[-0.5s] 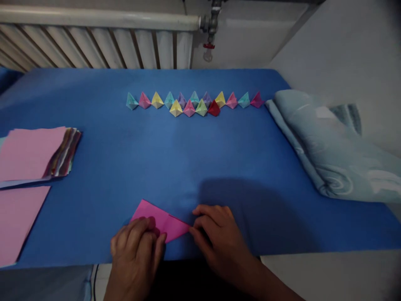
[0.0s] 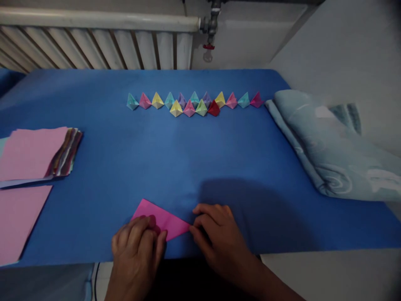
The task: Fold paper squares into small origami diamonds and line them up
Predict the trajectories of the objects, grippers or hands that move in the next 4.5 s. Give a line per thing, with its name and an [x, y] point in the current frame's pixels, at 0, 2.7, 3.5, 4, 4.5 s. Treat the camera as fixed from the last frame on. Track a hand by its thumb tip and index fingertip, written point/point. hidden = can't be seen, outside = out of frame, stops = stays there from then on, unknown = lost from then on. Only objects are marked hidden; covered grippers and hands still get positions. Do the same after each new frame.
magenta origami paper: [159, 222] [155, 223] [158, 225] [151, 278] outside
right hand: [195, 223]/[195, 228] [182, 227]/[179, 222] [167, 244]/[178, 225] [186, 289]/[184, 255] outside/[153, 253]

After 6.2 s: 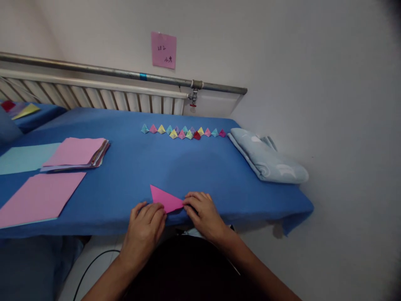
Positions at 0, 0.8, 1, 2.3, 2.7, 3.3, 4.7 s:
left hand: [163, 214]/[167, 212] [162, 209]/[164, 208] [163, 209]/[164, 208] [163, 206]/[163, 209] [163, 204]/[162, 208] [162, 205]/[160, 210] [163, 212]/[176, 204]
right hand: [185, 204]/[181, 205] [187, 201]/[184, 202] [187, 202]/[184, 203] [187, 197]/[186, 200] [188, 196]/[187, 200] [187, 198]/[188, 201] [177, 194]/[172, 196]

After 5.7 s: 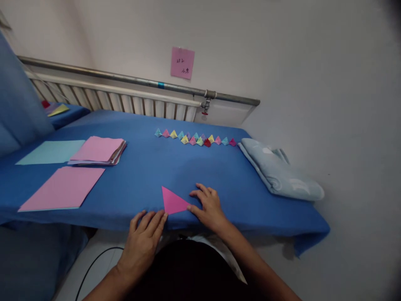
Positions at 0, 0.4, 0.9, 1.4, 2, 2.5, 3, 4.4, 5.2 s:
magenta origami paper: [173, 202] [171, 201] [172, 203] [167, 211] [168, 224] [169, 237] [171, 230] [180, 201] [180, 205]
left hand: [154, 228]/[169, 214] [157, 225]/[169, 215] [158, 223]/[166, 215] [166, 219]/[162, 226] [160, 222]/[161, 231] [163, 231]/[164, 238] [161, 227]/[161, 236] [173, 207]/[176, 204] [173, 204]/[177, 193]
right hand: [190, 205]/[190, 194] [171, 232]/[165, 214] [185, 221]/[178, 211] [181, 228]/[174, 226] [174, 212]/[169, 210] [167, 222]/[165, 213] [175, 219]/[168, 209] [182, 201]/[178, 200] [186, 202]/[177, 195]

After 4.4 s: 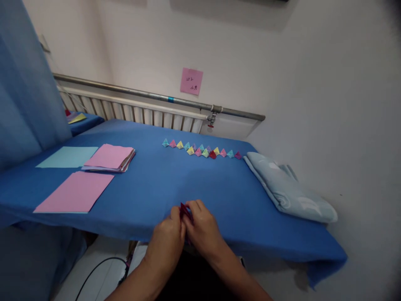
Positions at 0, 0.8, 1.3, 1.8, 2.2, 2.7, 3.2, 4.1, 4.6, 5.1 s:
magenta origami paper: [185, 213] [185, 218] [185, 220] [182, 223] [182, 226] [183, 226] [183, 229] [177, 226] [183, 235] [186, 237]
left hand: [178, 219]/[180, 216] [177, 215]/[182, 205] [181, 215]/[182, 208] [176, 220]/[179, 206] [175, 220]/[176, 204] [179, 222]/[178, 211] [184, 231]/[179, 212] [182, 224]/[171, 206] [175, 240]/[180, 209] [181, 242]/[183, 210]
right hand: [187, 213]/[183, 212] [191, 214]/[183, 206] [191, 214]/[184, 209] [191, 216]/[181, 212] [191, 224]/[180, 221] [192, 220]/[183, 213] [193, 223]/[181, 214] [188, 230]/[176, 218] [193, 229]/[188, 221] [195, 229]/[192, 230]

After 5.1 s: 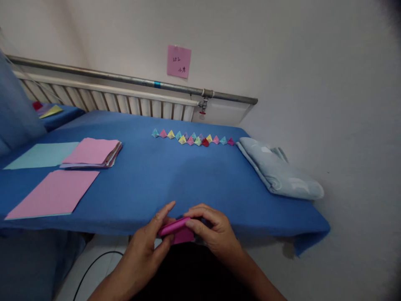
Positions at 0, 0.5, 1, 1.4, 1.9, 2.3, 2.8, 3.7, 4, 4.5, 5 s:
magenta origami paper: [178, 229] [179, 234] [178, 234] [177, 234] [179, 236] [179, 236] [178, 239] [174, 225] [176, 227] [180, 237] [182, 237]
left hand: [173, 234]/[174, 202] [175, 234]/[175, 203] [170, 230]/[170, 218] [167, 224]/[168, 222] [169, 225]/[171, 227] [168, 226]/[171, 227] [173, 229]/[174, 235] [163, 230]/[166, 222] [164, 228]/[170, 227] [168, 230]/[173, 234] [173, 226]/[174, 236]
right hand: [187, 221]/[184, 221] [187, 217]/[186, 224] [189, 213]/[188, 223] [188, 213]/[188, 223] [180, 220]/[178, 224] [181, 219]/[179, 225] [178, 222]/[176, 230] [187, 225]/[180, 227] [182, 233]/[179, 229] [186, 225]/[182, 232] [181, 223]/[181, 229]

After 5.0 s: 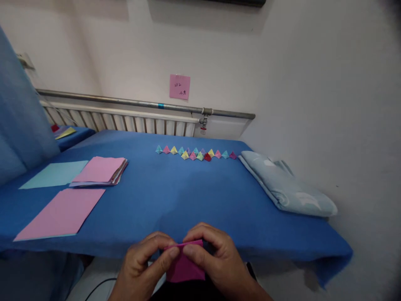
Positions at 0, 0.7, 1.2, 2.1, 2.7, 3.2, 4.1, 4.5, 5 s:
magenta origami paper: [185, 262] [179, 246] [177, 251] [187, 257] [194, 278] [185, 241] [184, 231] [185, 235] [183, 240]
left hand: [176, 249]/[178, 261] [167, 232]/[167, 240] [174, 244]/[175, 250] [177, 250]/[177, 263] [183, 263]/[179, 280] [172, 237]/[171, 249] [173, 230]/[172, 240] [176, 234]/[175, 243] [175, 234]/[174, 242]
right hand: [185, 246]/[185, 253] [184, 247]/[187, 261] [186, 247]/[191, 260] [187, 251]/[184, 248] [193, 248]/[187, 260] [194, 240]/[186, 245] unknown

